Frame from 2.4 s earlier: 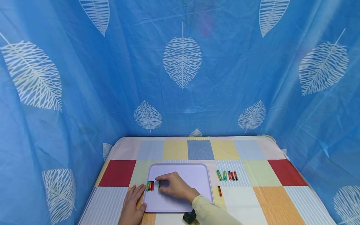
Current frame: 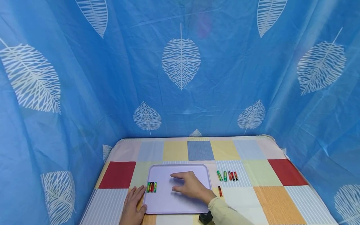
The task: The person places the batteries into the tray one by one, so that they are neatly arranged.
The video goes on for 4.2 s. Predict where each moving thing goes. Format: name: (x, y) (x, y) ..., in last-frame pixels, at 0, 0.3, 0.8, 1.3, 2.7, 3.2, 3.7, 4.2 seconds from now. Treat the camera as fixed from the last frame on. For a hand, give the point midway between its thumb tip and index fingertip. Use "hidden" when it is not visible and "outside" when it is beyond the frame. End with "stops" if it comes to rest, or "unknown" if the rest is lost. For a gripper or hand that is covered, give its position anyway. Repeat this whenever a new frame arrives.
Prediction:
red and black battery: (220, 191) (220, 191) hidden hidden (220, 190) (218, 187) (213, 185) (204, 183)
right hand: (172, 183) (180, 183) (190, 186) (202, 190) (219, 191) (217, 188) (213, 187) (204, 185)

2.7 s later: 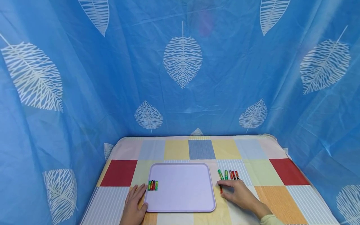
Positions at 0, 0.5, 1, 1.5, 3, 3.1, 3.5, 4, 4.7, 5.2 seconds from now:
red and black battery: (221, 189) (219, 186) (214, 184) (205, 182) (177, 183) (175, 183) (169, 184) (162, 185) (159, 186) (160, 186)
right hand: (220, 190) (218, 187) (214, 186) (205, 184) (176, 184) (174, 184) (168, 185) (161, 186) (156, 187) (160, 186)

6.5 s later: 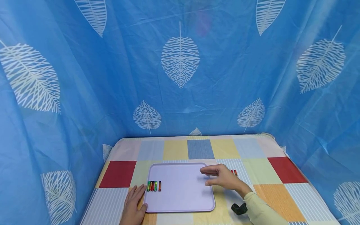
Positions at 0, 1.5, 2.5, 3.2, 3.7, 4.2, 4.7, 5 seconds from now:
red and black battery: (235, 173) (235, 173) (231, 172) (209, 172) (196, 175) (185, 178) (177, 179) (173, 180)
right hand: (204, 178) (237, 175) (232, 172) (209, 172) (196, 175) (185, 179) (177, 180) (173, 181)

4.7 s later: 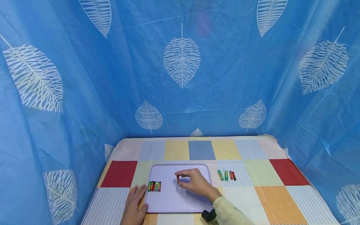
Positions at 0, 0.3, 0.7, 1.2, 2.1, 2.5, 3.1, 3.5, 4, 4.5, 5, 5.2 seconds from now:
red and black battery: (178, 179) (174, 180) (169, 182) (165, 184) (162, 187) stops
right hand: (178, 181) (174, 181) (169, 183) (165, 186) (160, 187) (159, 188) (168, 185) (176, 184) (189, 183) (204, 180) (216, 176) (221, 176)

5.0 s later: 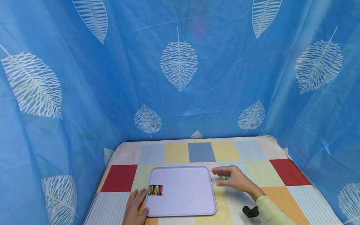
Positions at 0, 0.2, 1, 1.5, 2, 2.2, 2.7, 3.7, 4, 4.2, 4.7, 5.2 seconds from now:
red and black battery: (234, 177) (234, 177) (234, 177) (234, 177) (234, 176) (234, 176) (234, 176) (217, 177) (209, 179) (204, 180) (192, 182) (182, 185)
right hand: (216, 178) (221, 177) (234, 176) (235, 177) (234, 178) (234, 177) (234, 177) (217, 178) (209, 179) (204, 181) (191, 183) (181, 186)

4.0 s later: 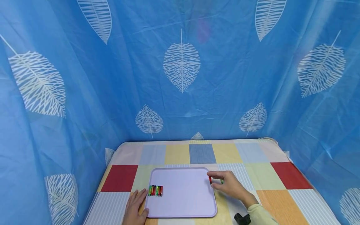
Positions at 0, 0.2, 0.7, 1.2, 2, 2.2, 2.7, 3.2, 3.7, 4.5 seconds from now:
red and black battery: (210, 180) (205, 181) (193, 183) (182, 186) (170, 188) (168, 188) (164, 190) stops
right hand: (210, 181) (205, 182) (192, 184) (182, 187) (169, 189) (167, 190) (162, 190) (163, 189) (173, 187) (194, 188)

